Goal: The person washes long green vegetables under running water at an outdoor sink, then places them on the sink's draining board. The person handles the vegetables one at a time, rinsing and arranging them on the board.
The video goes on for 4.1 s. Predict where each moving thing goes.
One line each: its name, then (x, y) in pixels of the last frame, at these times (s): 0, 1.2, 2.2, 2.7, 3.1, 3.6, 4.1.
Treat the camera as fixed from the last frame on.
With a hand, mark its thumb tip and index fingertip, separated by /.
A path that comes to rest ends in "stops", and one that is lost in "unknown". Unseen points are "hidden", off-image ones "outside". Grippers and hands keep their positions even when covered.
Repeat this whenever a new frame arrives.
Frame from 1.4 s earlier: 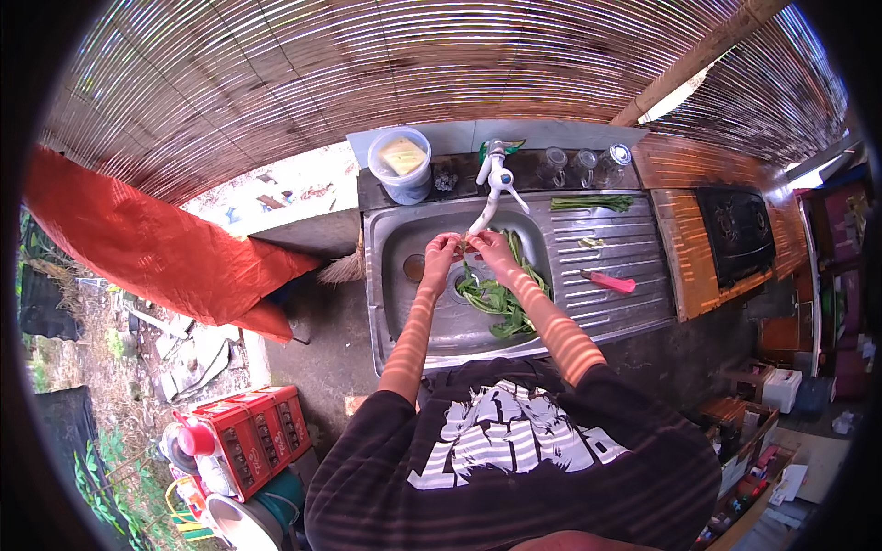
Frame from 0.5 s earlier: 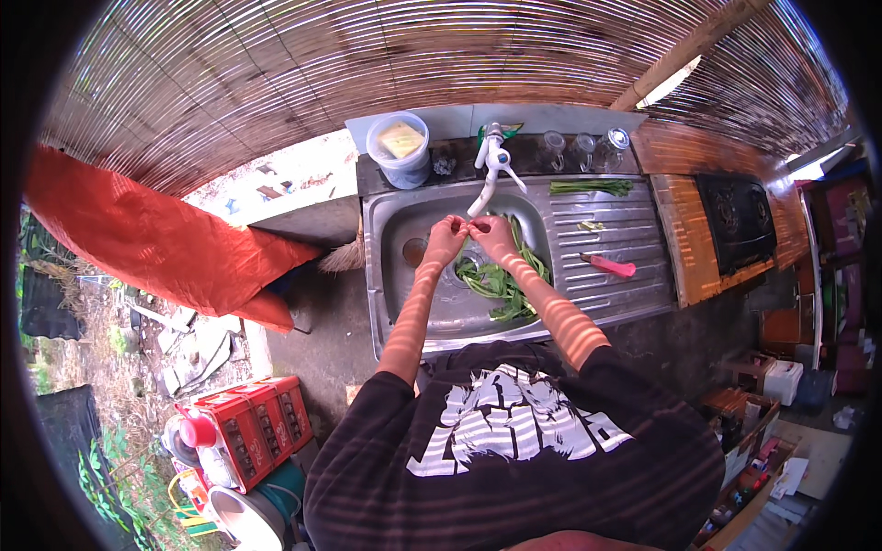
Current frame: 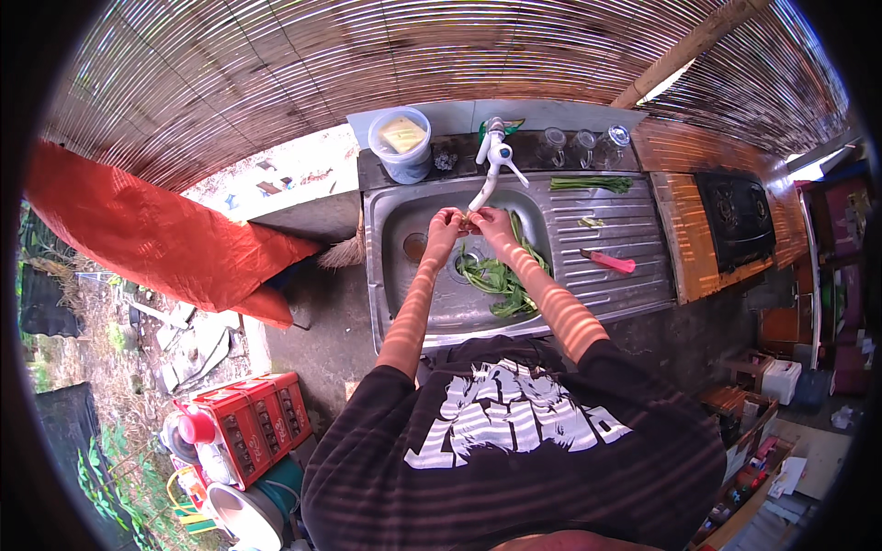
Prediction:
thin green vegetable stalk: (466, 223) (474, 228) (492, 220) (472, 221) (442, 214) (418, 220) (460, 216)
left hand: (458, 214)/(460, 212) (462, 212)/(463, 212) (438, 208)/(442, 208) (467, 215)/(471, 213) (391, 201)/(395, 197) (409, 215)/(414, 215) (459, 211)/(461, 210)
right hand: (470, 214)/(467, 214) (474, 233)/(475, 230) (487, 218)/(489, 216) (474, 222)/(473, 218) (474, 225)/(477, 223) (474, 235)/(478, 230) (464, 218)/(460, 218)

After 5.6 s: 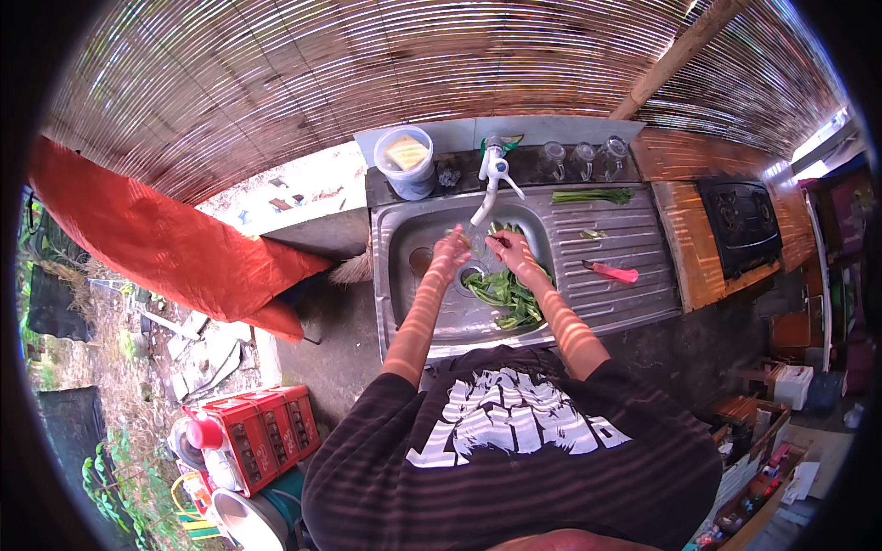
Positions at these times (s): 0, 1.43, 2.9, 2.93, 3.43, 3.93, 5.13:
thin green vegetable stalk: (495, 240) (472, 262) (474, 244) (476, 244) (477, 239) (496, 220) (495, 226)
left hand: (460, 226)/(461, 233) (457, 228)/(462, 226) (474, 246)/(475, 245) (476, 245)/(478, 244) (476, 236)/(478, 238) (473, 237)/(472, 238) (467, 242)/(467, 251)
right hand: (486, 243)/(489, 242) (486, 283)/(489, 282) (473, 233)/(473, 233) (475, 233)/(475, 233) (478, 229)/(476, 230) (524, 197)/(524, 199) (521, 202)/(523, 201)

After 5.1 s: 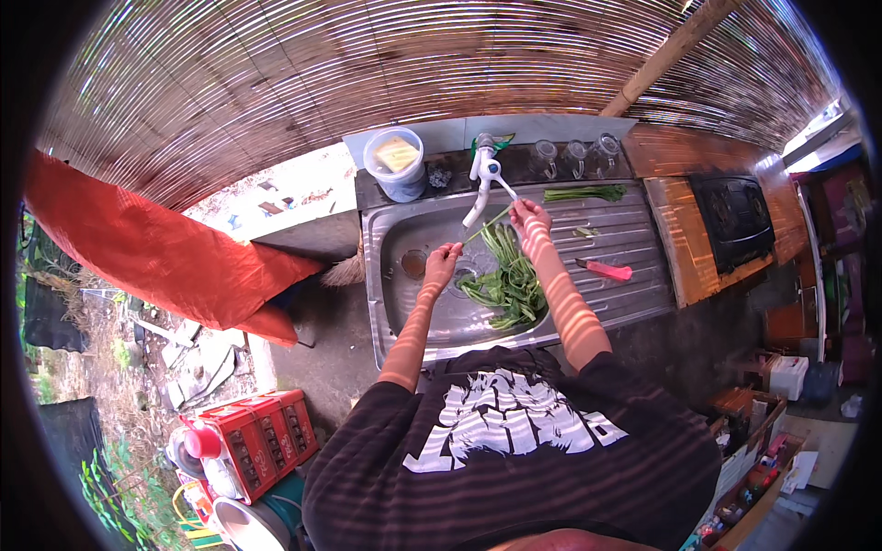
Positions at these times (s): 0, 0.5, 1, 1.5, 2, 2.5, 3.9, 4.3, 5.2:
thin green vegetable stalk: (487, 226) (479, 235) (481, 232) (467, 238) (501, 221) (470, 233) (476, 247) (431, 280) (511, 267)
left hand: (459, 243)/(459, 252) (448, 239)/(445, 239) (441, 259)/(441, 265) (461, 232)/(460, 229) (427, 271)/(426, 272) (448, 251)/(447, 254) (472, 245)/(478, 250) (430, 276)/(436, 277) (518, 266)/(516, 268)
right hand: (512, 201)/(514, 201) (490, 216)/(493, 214) (519, 203)/(521, 201) (464, 231)/(465, 228) (513, 207)/(516, 206) (493, 210)/(495, 208) (484, 233)/(489, 226) (513, 205)/(512, 191) (590, 271)/(589, 259)

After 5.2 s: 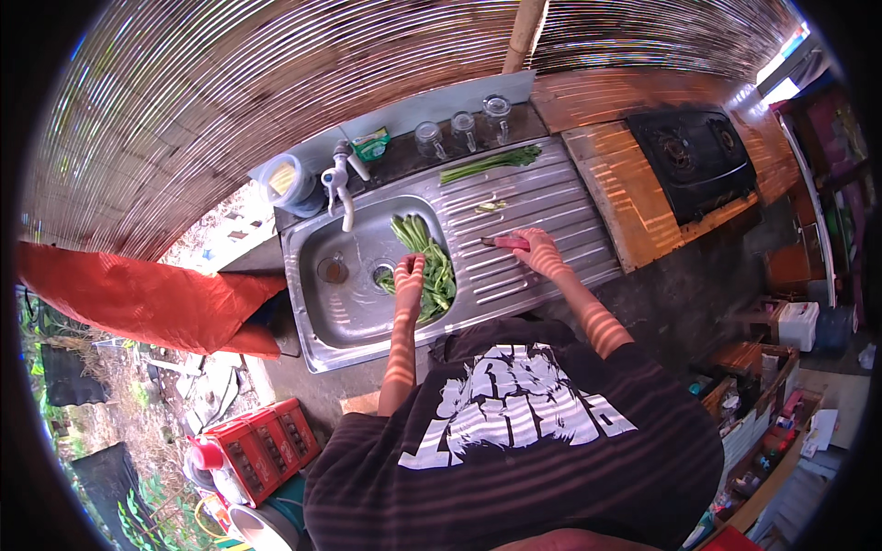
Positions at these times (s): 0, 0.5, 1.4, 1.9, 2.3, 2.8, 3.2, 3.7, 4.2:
thin green vegetable stalk: (415, 259) (458, 224) (455, 231) (458, 230) (463, 242) (477, 226) (489, 186) hidden hidden
pink-handled knife: (511, 242) (509, 241) (489, 227) (501, 230) (513, 240) (530, 254) stops
left hand: (420, 256)/(422, 258) (463, 217)/(460, 219) (461, 227)/(456, 227) (459, 223)/(455, 222) (460, 237)/(460, 231) (430, 230)/(428, 226) (444, 205)/(440, 204) (414, 220)/(413, 218) (409, 284)/(406, 286)
right hand: (515, 245)/(513, 233) (514, 247)/(512, 240) (487, 234)/(476, 222) (505, 236)/(498, 225) (485, 267)/(477, 241) (516, 222)/(513, 221) (538, 176)/(537, 176) (546, 182)/(546, 172) (510, 241)/(502, 230)

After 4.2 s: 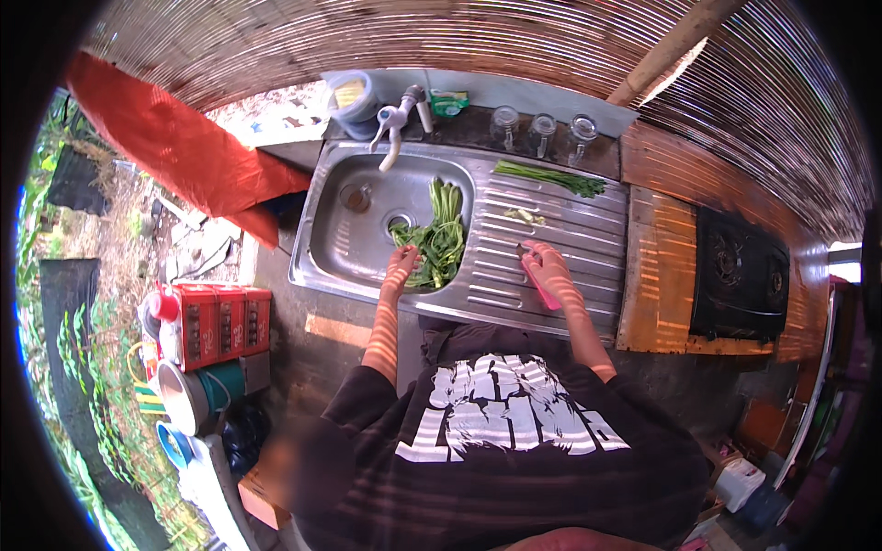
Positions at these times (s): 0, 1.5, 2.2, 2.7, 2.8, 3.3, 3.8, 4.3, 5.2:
leafy green vegetable stalk: (409, 251) (376, 200) (324, 181) (331, 185) (330, 190) (330, 197) (363, 214) (381, 223) (377, 183)
single green leaf with stem: hidden hidden hidden hidden hidden hidden (349, 211) (357, 215) (371, 253)
left hand: (417, 248)/(414, 248) (370, 200)/(376, 195) (308, 186)/(317, 173) (326, 185)/(334, 173) (331, 188)/(338, 173) (330, 197)/(330, 183) (342, 208)/(343, 200) (344, 208)/(345, 198) (347, 199)/(363, 186)
right hand: (528, 259)/(526, 246) (379, 200)/(390, 177) (326, 191)/(337, 180) (322, 199)/(334, 188) (321, 195)/(331, 188) (329, 196)/(335, 194) (346, 213)/(355, 213) (370, 219)/(379, 215) (379, 167)/(392, 133)

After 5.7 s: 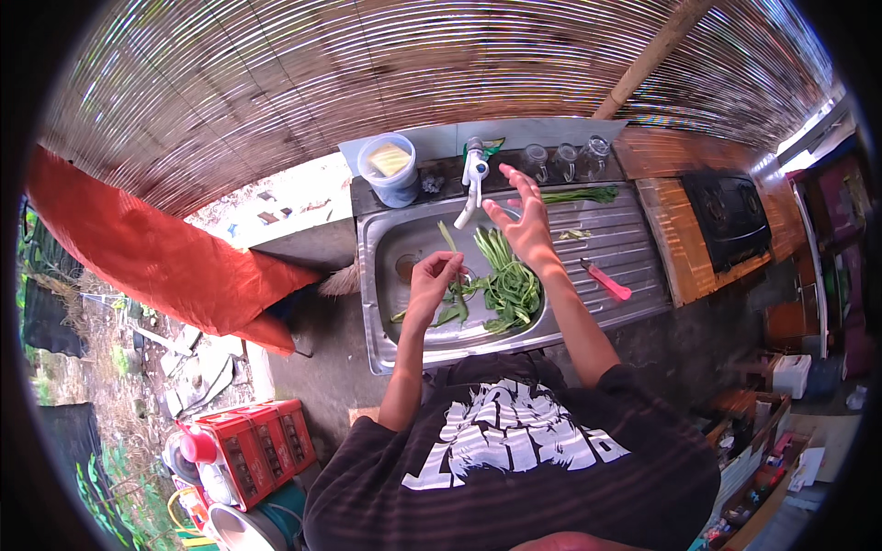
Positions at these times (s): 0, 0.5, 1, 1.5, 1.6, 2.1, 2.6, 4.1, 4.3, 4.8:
leafy green vegetable stalk: (456, 264) (448, 248) (451, 256) (446, 259) (444, 258) (452, 255) stops
left hand: (460, 258)/(464, 260) (448, 244)/(451, 244) (450, 260)/(453, 259) (442, 261)/(445, 260) (441, 257)/(444, 256) (447, 245)/(448, 244) (447, 247)/(443, 245) (449, 247)/(447, 246) (443, 240)/(445, 240) (445, 238)/(443, 237)
right hand: (486, 207)/(503, 169) (496, 201)/(493, 171) (454, 236)/(451, 239) (453, 243)/(450, 238) (451, 246)/(448, 240) (456, 245)/(455, 243) (453, 246)/(451, 245) (456, 247)/(456, 246) (454, 245)/(453, 245) (456, 238)/(455, 239)

